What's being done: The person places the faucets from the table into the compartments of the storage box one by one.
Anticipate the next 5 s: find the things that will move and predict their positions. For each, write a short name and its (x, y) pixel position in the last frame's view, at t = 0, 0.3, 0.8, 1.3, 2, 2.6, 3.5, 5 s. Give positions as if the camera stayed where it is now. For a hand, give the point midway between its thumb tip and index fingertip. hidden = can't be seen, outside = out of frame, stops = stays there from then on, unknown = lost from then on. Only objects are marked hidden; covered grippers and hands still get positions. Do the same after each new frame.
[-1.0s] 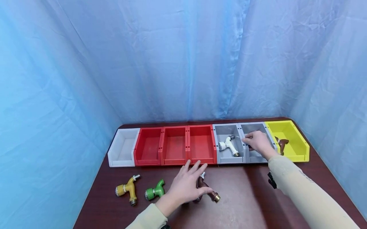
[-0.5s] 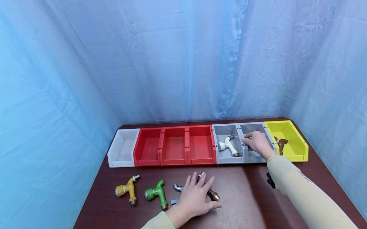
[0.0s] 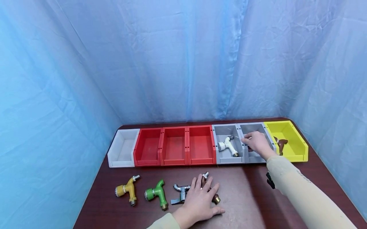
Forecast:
dark red faucet with brass thread: (207, 188) (207, 187) (204, 184) (202, 174) (198, 155) (199, 144) (200, 139) (203, 139)
left hand: (223, 196) (222, 194) (215, 195) (212, 187) (207, 168) (207, 156) (208, 150) (212, 148)

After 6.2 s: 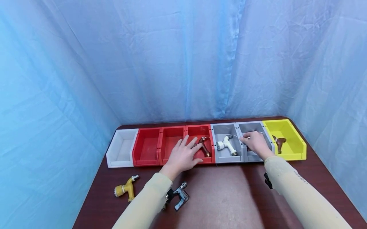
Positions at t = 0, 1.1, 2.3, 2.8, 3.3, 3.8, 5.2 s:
chrome faucet: (181, 194) (181, 194) (181, 194) (181, 194) (183, 194) (181, 190) (177, 161)
left hand: (203, 152) (194, 176) (192, 195) (192, 198) (191, 200) (189, 200) (182, 173)

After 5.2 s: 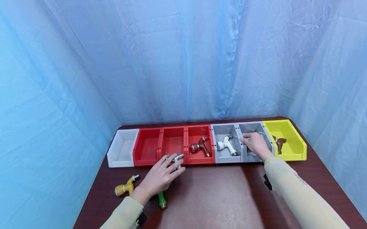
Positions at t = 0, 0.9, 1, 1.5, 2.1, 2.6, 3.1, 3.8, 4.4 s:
chrome faucet: (177, 161) (176, 141) (176, 140) (176, 136) (175, 134) (175, 135) (173, 151) stops
left hand: (182, 173) (180, 153) (181, 151) (181, 147) (180, 145) (180, 145) (178, 149) (174, 158) (170, 174)

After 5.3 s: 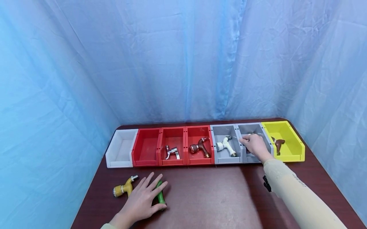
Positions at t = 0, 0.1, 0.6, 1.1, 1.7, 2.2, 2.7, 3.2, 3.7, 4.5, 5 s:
green faucet: (159, 193) (159, 193) (159, 193) (158, 192) (155, 184) (149, 171) (146, 160) (146, 152) (147, 145) (150, 141) (151, 146)
left hand: (169, 193) (169, 194) (169, 200) (169, 201) (164, 195) (157, 182) (154, 171) (153, 162) (153, 156) (156, 152) (153, 154)

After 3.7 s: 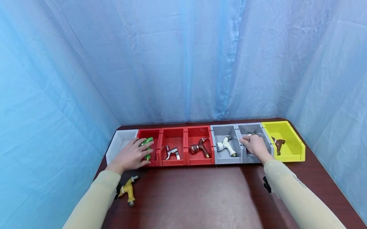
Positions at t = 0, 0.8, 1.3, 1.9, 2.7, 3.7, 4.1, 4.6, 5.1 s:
left hand: (154, 157) (156, 152) (153, 155) (150, 162) (146, 185) (143, 193) (141, 196) (139, 196) (138, 194)

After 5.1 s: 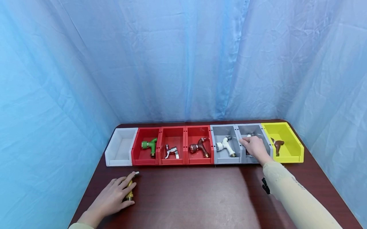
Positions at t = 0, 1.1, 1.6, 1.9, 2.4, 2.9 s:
yellow faucet: (130, 187) (128, 175) (124, 162) (123, 155) (122, 146) (122, 144)
left hand: (137, 193) (136, 181) (133, 169) (131, 161) (129, 152) (130, 149)

